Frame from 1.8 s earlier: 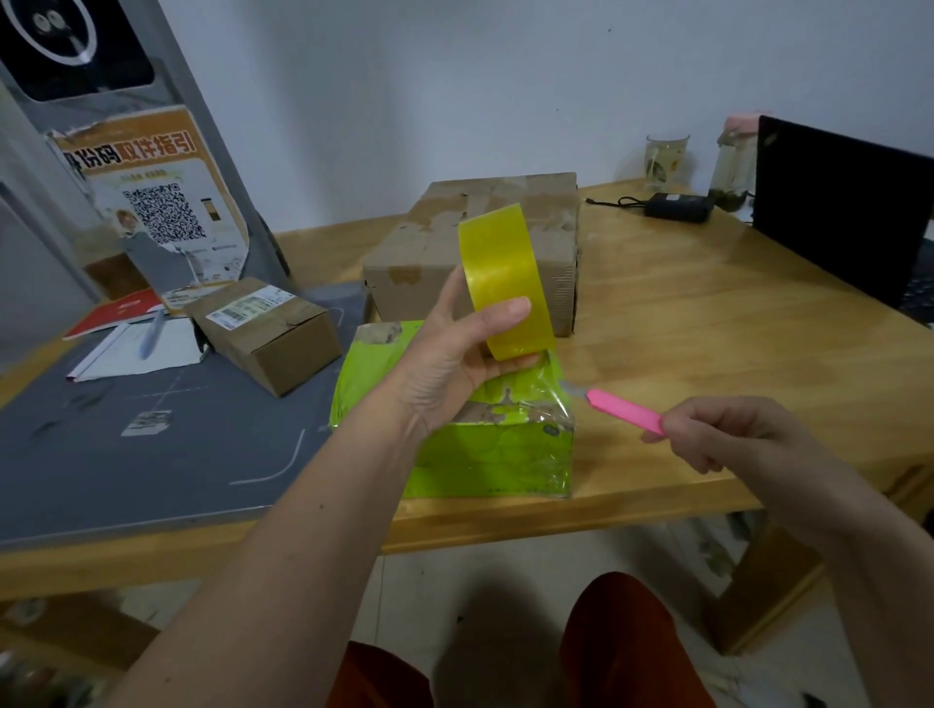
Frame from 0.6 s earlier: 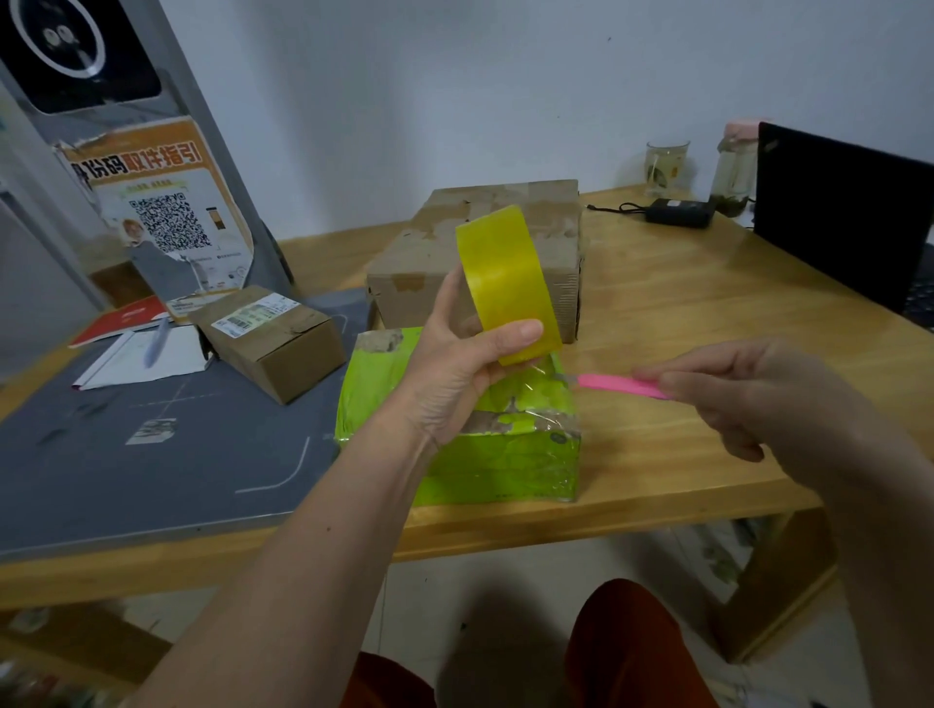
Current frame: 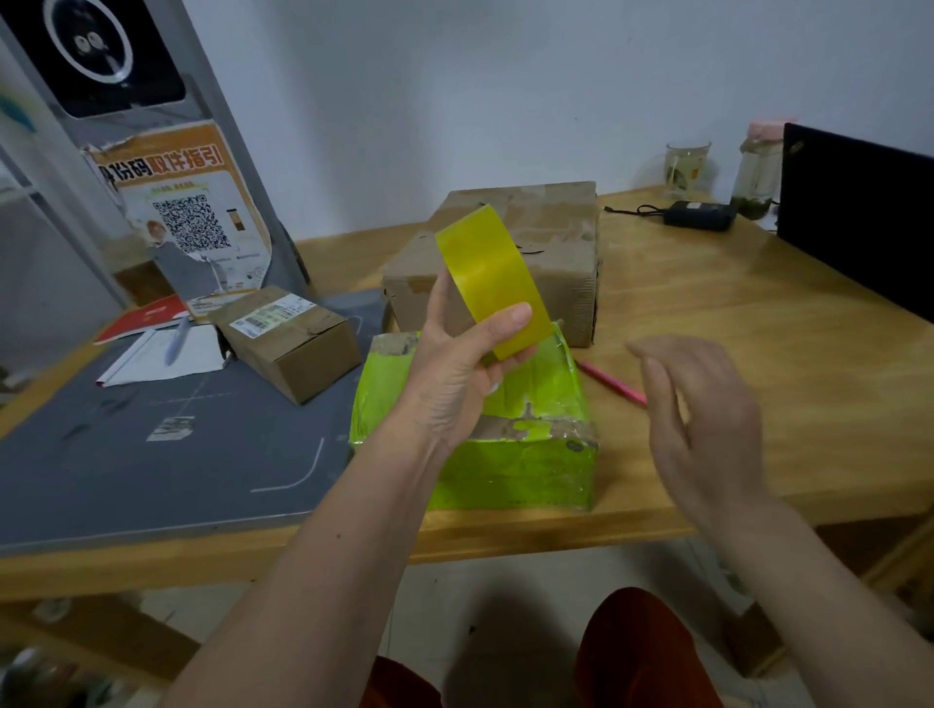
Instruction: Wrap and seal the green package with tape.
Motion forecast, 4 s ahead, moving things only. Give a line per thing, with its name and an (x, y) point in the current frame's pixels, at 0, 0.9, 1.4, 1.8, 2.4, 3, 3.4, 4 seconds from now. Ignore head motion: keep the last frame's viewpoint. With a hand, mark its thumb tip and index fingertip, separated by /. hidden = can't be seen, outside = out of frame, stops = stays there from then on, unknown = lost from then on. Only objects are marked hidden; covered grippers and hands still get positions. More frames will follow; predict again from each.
yellow tape roll: (493, 282) (480, 272) (448, 277) (599, 247) (700, 355) (709, 359) (700, 353) (700, 353)
green box: (485, 431) (485, 431) (485, 431) (485, 431) (485, 431) (485, 431) (485, 431) (384, 358)
left hand: (531, 316)/(481, 260) (524, 298)/(469, 251) (492, 301)/(457, 261) (677, 308)/(568, 223) (777, 342)/(651, 303) (767, 356)/(672, 291) (597, 363)/(530, 270) (354, 453)/(351, 392)
right hand: (651, 359)/(632, 347) (448, 474)/(467, 360) (526, 358)/(530, 316) (631, 332)/(638, 341) (752, 409)/(732, 413) (775, 389)/(782, 357) (727, 348)/(763, 309) (455, 392)/(426, 308)

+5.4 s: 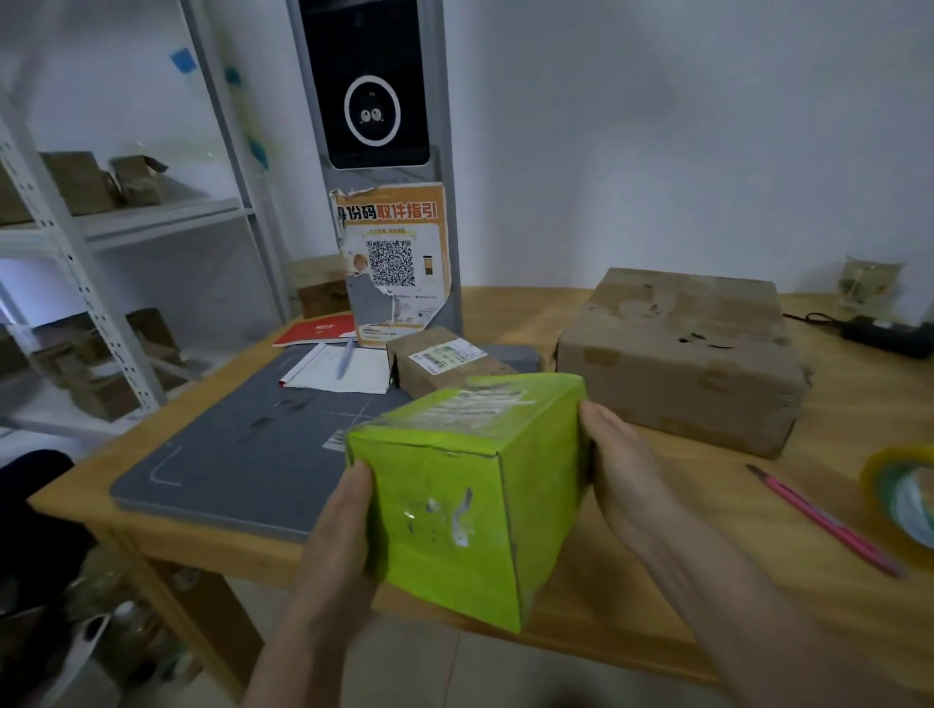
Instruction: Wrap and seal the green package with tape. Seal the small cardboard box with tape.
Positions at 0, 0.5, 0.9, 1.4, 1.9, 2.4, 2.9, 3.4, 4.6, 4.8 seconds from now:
green box: (467, 489) (337, 459) (338, 445) stops
small cardboard box with white label: (445, 363) (445, 363) (453, 377) (591, 437) (674, 504) (680, 507) stops
right hand: (571, 403)/(557, 398) (414, 425)/(426, 371) (438, 412)/(521, 343) (583, 507)/(693, 431) (693, 650)/(791, 578) (738, 591)/(754, 565) (730, 568)/(730, 547) (732, 557)/(729, 557) (703, 561)/(724, 546) (716, 560)/(721, 547)

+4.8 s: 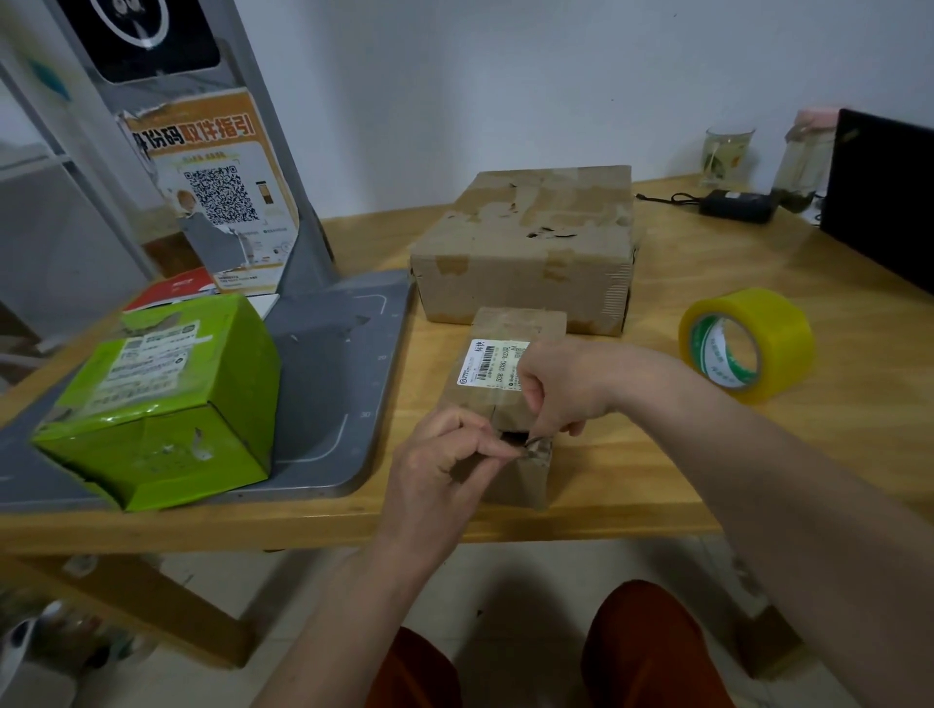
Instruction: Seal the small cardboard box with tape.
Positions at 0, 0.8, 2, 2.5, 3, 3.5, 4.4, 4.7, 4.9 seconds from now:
left hand: (514, 451)/(519, 445) (509, 452)/(510, 446) (507, 451)/(512, 447) (507, 449)/(511, 444) (507, 446)/(504, 427) (499, 438)/(502, 420) (520, 408)/(509, 419) (512, 394)/(504, 405) (504, 423)/(497, 423)
right hand: (530, 434)/(536, 421) (527, 427)/(534, 427) (514, 416)/(521, 411) (490, 424)/(497, 410) (476, 424)/(487, 434) (525, 429)/(531, 432) (523, 426)/(539, 408) stops

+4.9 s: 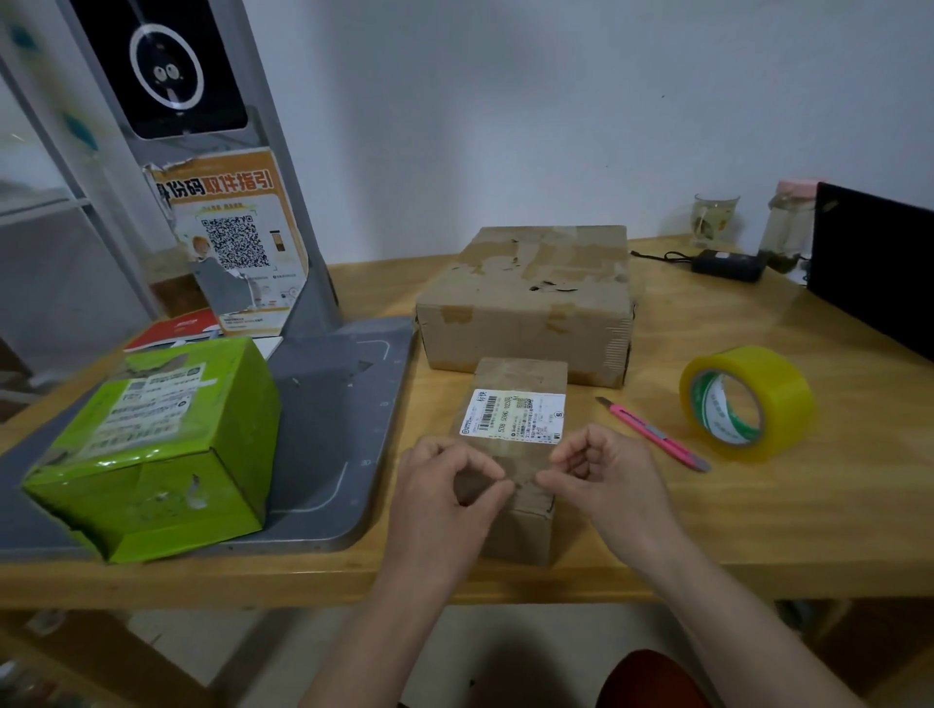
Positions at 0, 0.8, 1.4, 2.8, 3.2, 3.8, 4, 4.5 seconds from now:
yellow tape roll: (746, 403) (746, 403) (746, 403) (785, 410) (838, 340) (809, 386) (849, 411) (797, 430)
left hand: (510, 477)/(503, 477) (520, 513)/(512, 475) (522, 514)/(504, 492) (731, 514)/(688, 427) (750, 445)/(700, 350) (690, 429)/(721, 435) (699, 451)/(727, 465) (719, 459)/(704, 469)
right hand: (531, 482)/(550, 464) (537, 475)/(539, 467) (521, 470)/(540, 461) (768, 447)/(788, 428) (820, 388)/(846, 369) (784, 387)/(763, 361) (755, 414)/(749, 395) (795, 382)/(749, 383)

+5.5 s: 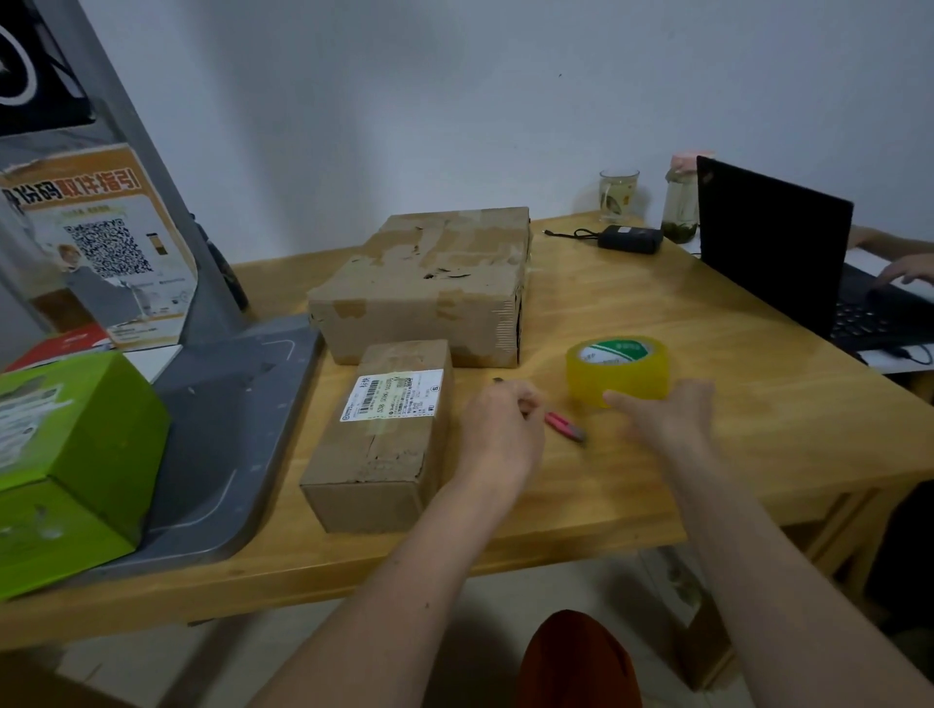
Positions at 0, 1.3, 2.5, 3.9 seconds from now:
pink utility knife: (558, 423) (572, 476) (565, 413) (587, 466)
left hand: (538, 405)/(550, 400) (510, 418)/(516, 414) (512, 420)/(479, 392) (507, 412)/(508, 428)
right hand: (585, 387)/(653, 390) (600, 481)/(584, 478) (590, 415)/(582, 366) (559, 402)/(548, 377)

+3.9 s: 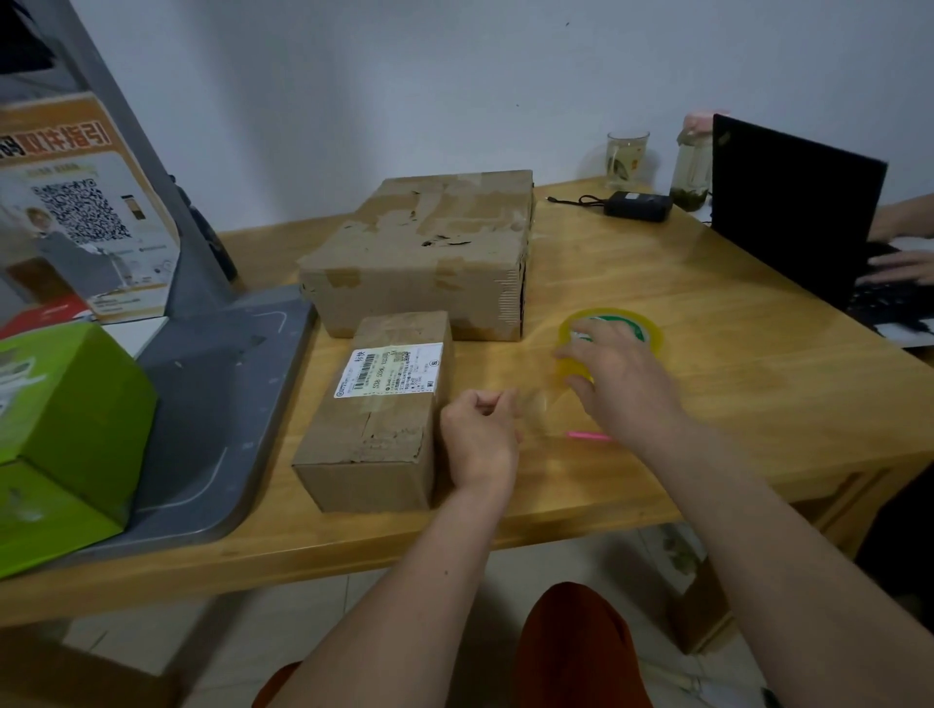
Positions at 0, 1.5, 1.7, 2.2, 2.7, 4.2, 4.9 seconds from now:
left hand: (511, 388)/(512, 404) (464, 467)/(454, 439) (426, 493)/(410, 469) (348, 477)/(298, 399) (342, 410)/(336, 428) (401, 490)/(368, 423) (396, 490)/(390, 441)
right hand: (565, 377)/(554, 351) (433, 448)/(452, 395) (436, 478)/(434, 456) (390, 437)/(391, 459) (396, 401)/(404, 423) (413, 409)/(417, 405) (377, 426)/(355, 410)

